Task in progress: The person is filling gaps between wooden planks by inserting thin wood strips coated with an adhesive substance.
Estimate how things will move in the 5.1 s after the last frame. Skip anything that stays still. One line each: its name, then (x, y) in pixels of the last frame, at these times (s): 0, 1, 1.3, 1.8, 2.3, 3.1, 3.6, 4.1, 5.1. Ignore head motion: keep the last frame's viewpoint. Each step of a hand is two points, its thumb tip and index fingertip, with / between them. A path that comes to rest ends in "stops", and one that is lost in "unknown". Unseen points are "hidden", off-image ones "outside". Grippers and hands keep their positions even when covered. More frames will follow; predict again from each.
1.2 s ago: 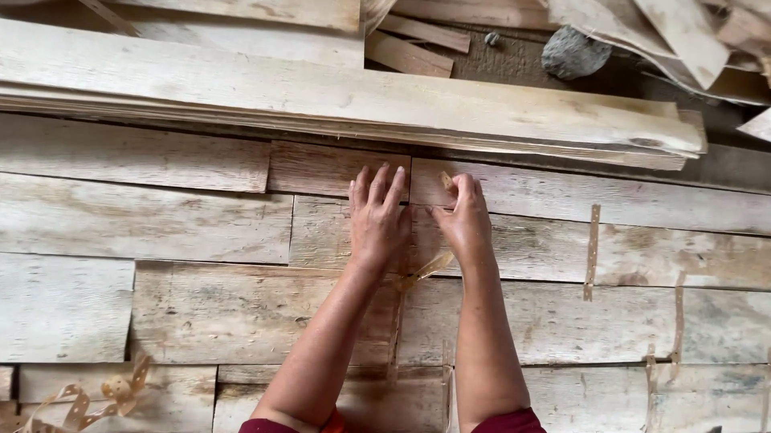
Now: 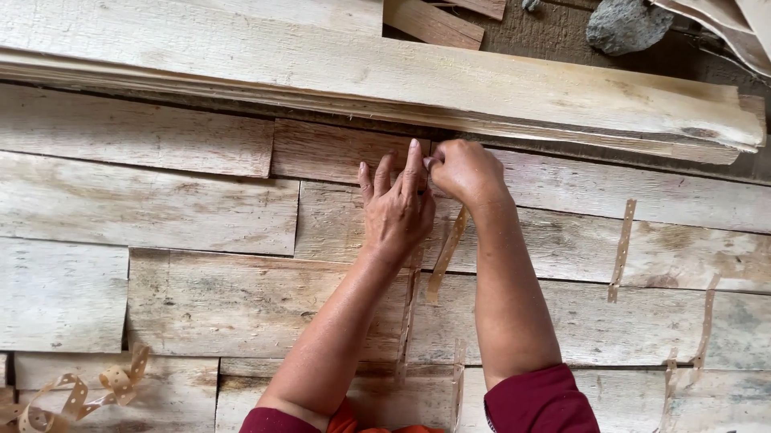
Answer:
perforated brown tape strip: (452, 244) (451, 254) (455, 244) (453, 243) (468, 208) (402, 239) (385, 246) (376, 248) (442, 176)
left hand: (427, 195)/(415, 146) (432, 203)/(437, 164) (434, 197)/(438, 162) (422, 185)/(420, 164) (474, 220)/(446, 160) (405, 174)/(396, 169) (404, 176)/(399, 162) (402, 183)/(401, 163) (440, 171)/(443, 133)
right hand: (433, 162)/(432, 169) (443, 172)/(450, 176) (473, 146)/(470, 152) (440, 171)/(469, 151) (496, 174)/(487, 151) (437, 158)/(478, 145) (431, 152)/(472, 150) (404, 165)/(463, 154) (437, 184)/(425, 180)

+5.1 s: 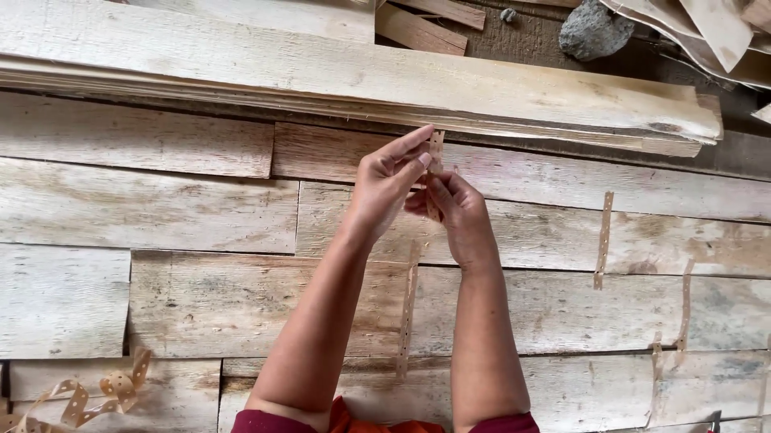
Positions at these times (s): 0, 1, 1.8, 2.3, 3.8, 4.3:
perforated brown tape strip: (435, 171) (427, 205) (420, 206) (421, 208) (420, 192) (420, 189)
left hand: (433, 165)/(434, 130) (389, 180)/(432, 153) (389, 172)/(427, 153) (402, 171)/(430, 154) (416, 207)/(418, 136) (420, 213)/(415, 136)
right hand: (430, 179)/(418, 177) (421, 178)/(415, 181) (418, 189)/(415, 181) (427, 204)/(411, 215) (427, 162)/(468, 162) (417, 140)/(475, 139)

